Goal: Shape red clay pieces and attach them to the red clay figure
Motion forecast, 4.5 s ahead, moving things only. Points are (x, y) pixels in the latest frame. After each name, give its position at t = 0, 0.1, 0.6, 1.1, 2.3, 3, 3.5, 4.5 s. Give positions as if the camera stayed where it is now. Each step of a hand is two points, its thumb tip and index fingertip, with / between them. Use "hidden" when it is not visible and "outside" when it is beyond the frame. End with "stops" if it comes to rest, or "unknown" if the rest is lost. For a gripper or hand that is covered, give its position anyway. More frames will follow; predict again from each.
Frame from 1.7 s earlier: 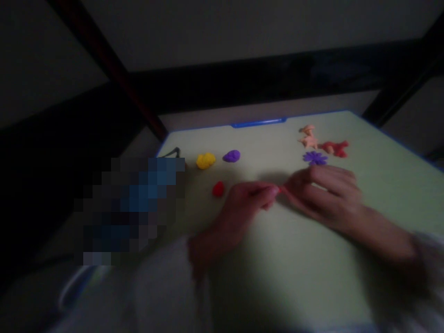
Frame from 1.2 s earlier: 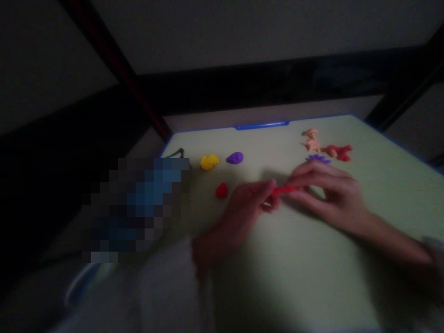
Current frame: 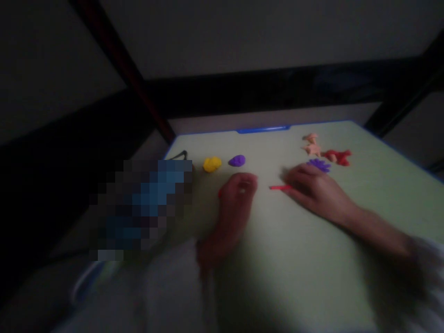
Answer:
thin red clay strip: (280, 188) (279, 186) (273, 191) hidden (282, 177) stops
red clay lump: hidden hidden hidden hidden (226, 189) (241, 189) (259, 200) (267, 207)
left hand: (256, 182)/(257, 181) (252, 181)/(253, 180) (252, 180)/(253, 180) (249, 181)/(252, 178) (230, 190)/(230, 182) (247, 196)/(244, 178) (265, 205)/(254, 184) (260, 205)/(267, 206)
right hand: (287, 191)/(284, 184) (284, 193)/(280, 177) (278, 229)/(274, 189) (283, 163)/(282, 144) (327, 160)/(322, 152) (288, 180)/(287, 181) (262, 194)/(273, 207) (266, 218)/(253, 203)

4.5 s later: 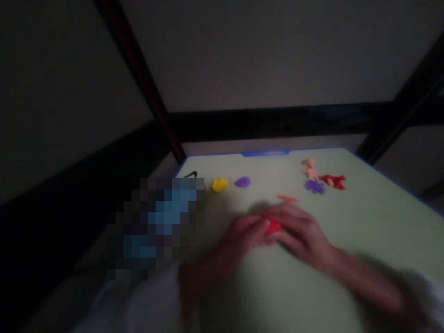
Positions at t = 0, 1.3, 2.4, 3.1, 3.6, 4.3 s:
red clay lump: (273, 227) (273, 237) (275, 228) (273, 239) (257, 221) (243, 228)
left hand: (266, 225)/(272, 227) (274, 232)/(275, 248) (267, 221)/(273, 239) (275, 242)/(278, 251) (260, 213)/(264, 219) (251, 205)/(247, 235)
right hand: (273, 237)/(260, 223) (272, 236)/(277, 251) (281, 238)/(278, 237) (277, 235)/(287, 242) (275, 239)/(276, 242) (271, 244)/(279, 249)

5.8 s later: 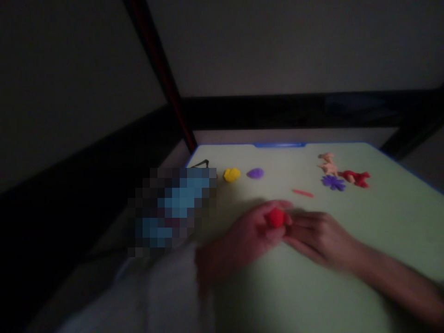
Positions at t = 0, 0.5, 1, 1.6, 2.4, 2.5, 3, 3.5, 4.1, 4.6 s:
red clay lump: (276, 217) (261, 217) (274, 216) (291, 228) (293, 237) (293, 228) (302, 223) (295, 235) (300, 222) (297, 230)
left hand: (279, 212)/(288, 214) (267, 198)/(264, 228) (274, 201)/(287, 213) (286, 216)/(285, 225) (290, 217)/(289, 234) (288, 213)/(286, 225) (294, 221)/(290, 219) (298, 226)/(292, 229) (300, 236)/(290, 215) (304, 243)/(292, 221)
right hand: (286, 240)/(289, 245) (287, 241)/(291, 246) (291, 226)/(289, 231) (285, 240)/(296, 231) (293, 241)/(296, 247) (292, 238)/(297, 239) (292, 228)/(304, 232) (299, 234)/(303, 244) (291, 221)/(304, 231) (293, 228)/(300, 240)

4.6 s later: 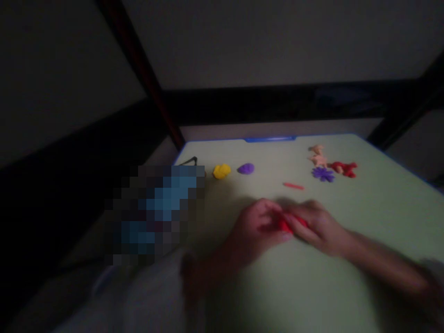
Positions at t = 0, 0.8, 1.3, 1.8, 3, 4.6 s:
red clay lump: (288, 224) (281, 218) (277, 210) (270, 204) hidden hidden
left hand: (295, 237)/(283, 216) (283, 215)/(280, 213) (281, 214)/(278, 208) (274, 209)/(275, 201) (247, 195)/(242, 183) (256, 195)/(291, 197)
right hand: (283, 222)/(291, 234) (283, 206)/(296, 223) (288, 195)/(298, 215) (290, 191)/(283, 187) (296, 199)/(292, 190) (269, 283)/(249, 213)

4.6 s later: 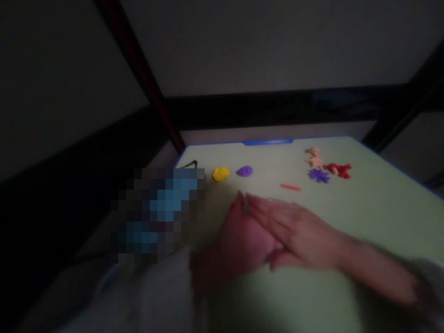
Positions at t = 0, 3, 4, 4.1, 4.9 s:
small red clay piece: hidden hidden (289, 197) (292, 199) (281, 213)
right hand: (267, 281)/(247, 214) (286, 195)/(273, 172) (292, 202)/(284, 199) (294, 205)/(287, 200) (288, 231)/(277, 206)

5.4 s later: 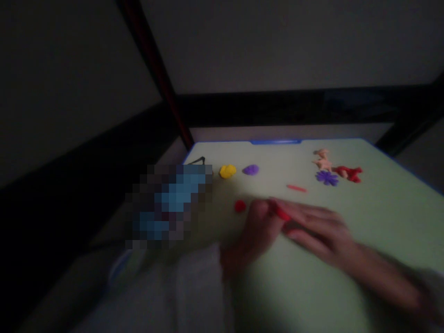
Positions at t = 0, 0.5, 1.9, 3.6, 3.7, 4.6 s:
small red clay piece: (282, 214) (279, 214) hidden (288, 200) (289, 200) hidden
left hand: (289, 211)/(287, 222) (283, 213)/(278, 222) unknown
right hand: (288, 234)/(280, 207) (282, 236)/(274, 207) (285, 227)/(312, 228) (280, 221)/(280, 221) (281, 220)/(280, 219) (280, 245)/(285, 249)

